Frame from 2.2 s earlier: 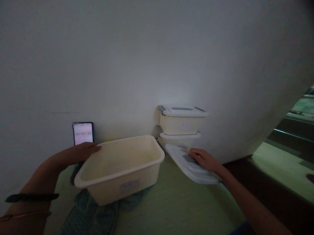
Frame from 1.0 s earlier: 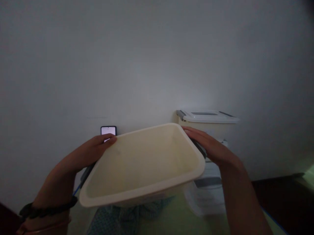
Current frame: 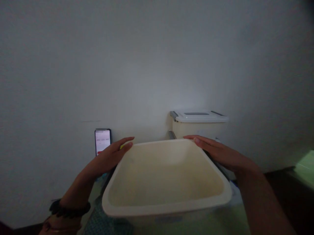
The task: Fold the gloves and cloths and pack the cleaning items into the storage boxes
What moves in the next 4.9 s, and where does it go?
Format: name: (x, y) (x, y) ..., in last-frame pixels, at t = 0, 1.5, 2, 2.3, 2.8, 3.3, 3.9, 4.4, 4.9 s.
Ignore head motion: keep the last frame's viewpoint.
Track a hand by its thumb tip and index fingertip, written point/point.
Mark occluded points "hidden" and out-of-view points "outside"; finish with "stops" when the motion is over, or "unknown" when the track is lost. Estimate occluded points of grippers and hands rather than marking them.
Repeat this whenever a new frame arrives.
open cream plastic storage box: (166, 180) (218, 177) stops
white glove: hidden (151, 179) (144, 174) (145, 188) (152, 165) stops
green textured cleaning cloth: (101, 221) (101, 221) (101, 221) (101, 221) (107, 217) (125, 198) (116, 195) (135, 187) (130, 198)
left hand: (136, 144)/(137, 140) (141, 191)/(143, 180) (135, 181)/(136, 179) (143, 197)/(145, 186) (129, 202)/(129, 192) (133, 182)/(129, 169) (129, 176)/(130, 174) (134, 190)/(133, 182) (128, 183)/(126, 173)
right hand: (194, 139)/(184, 139) (162, 187)/(152, 177) (153, 187)/(146, 186) (154, 180)/(147, 184) (150, 192)/(153, 170) (153, 190)/(146, 180) (146, 187)/(142, 183) (153, 179)/(147, 176) (155, 170)/(152, 161)

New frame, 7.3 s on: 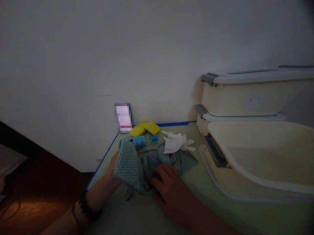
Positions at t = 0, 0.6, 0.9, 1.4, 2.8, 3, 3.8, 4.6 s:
green textured cleaning cloth: (140, 168) (150, 158) (153, 166) (152, 172) (146, 158) (147, 156) (147, 162) (160, 191)
left hand: (132, 149)/(132, 149) (137, 144)/(144, 143) (127, 139)/(138, 139) (133, 153)/(135, 149) unknown
right hand: (150, 198)/(146, 187) (173, 152)/(171, 147) (183, 162)/(177, 149) (169, 159)/(164, 160) (179, 154)/(184, 152) (182, 146)/(179, 144) (178, 149)/(173, 151) (173, 150)/(166, 155)

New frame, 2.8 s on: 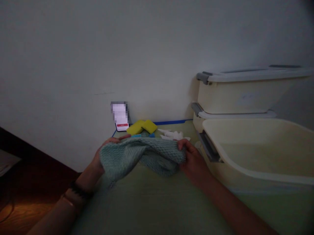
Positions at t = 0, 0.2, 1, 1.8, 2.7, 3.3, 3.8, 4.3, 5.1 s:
green textured cleaning cloth: (142, 155) (144, 153) (143, 159) (156, 186) (155, 160) (152, 163) (143, 164) (145, 158) (152, 156)
right hand: (175, 150)/(179, 149) (177, 143)/(175, 142) (174, 146)/(169, 149) (168, 147)/(162, 152) (178, 143)/(166, 141) (174, 143)/(169, 146) (179, 150)/(172, 152) (177, 145)/(174, 140) (180, 144)/(178, 139)

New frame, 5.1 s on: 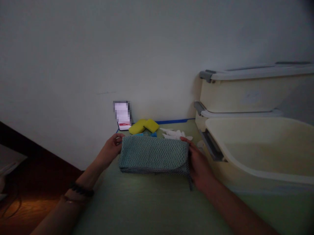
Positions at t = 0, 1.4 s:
left hand: (131, 143)/(125, 139) (136, 173)/(139, 171)
right hand: (182, 143)/(180, 138) (162, 181)/(162, 174)

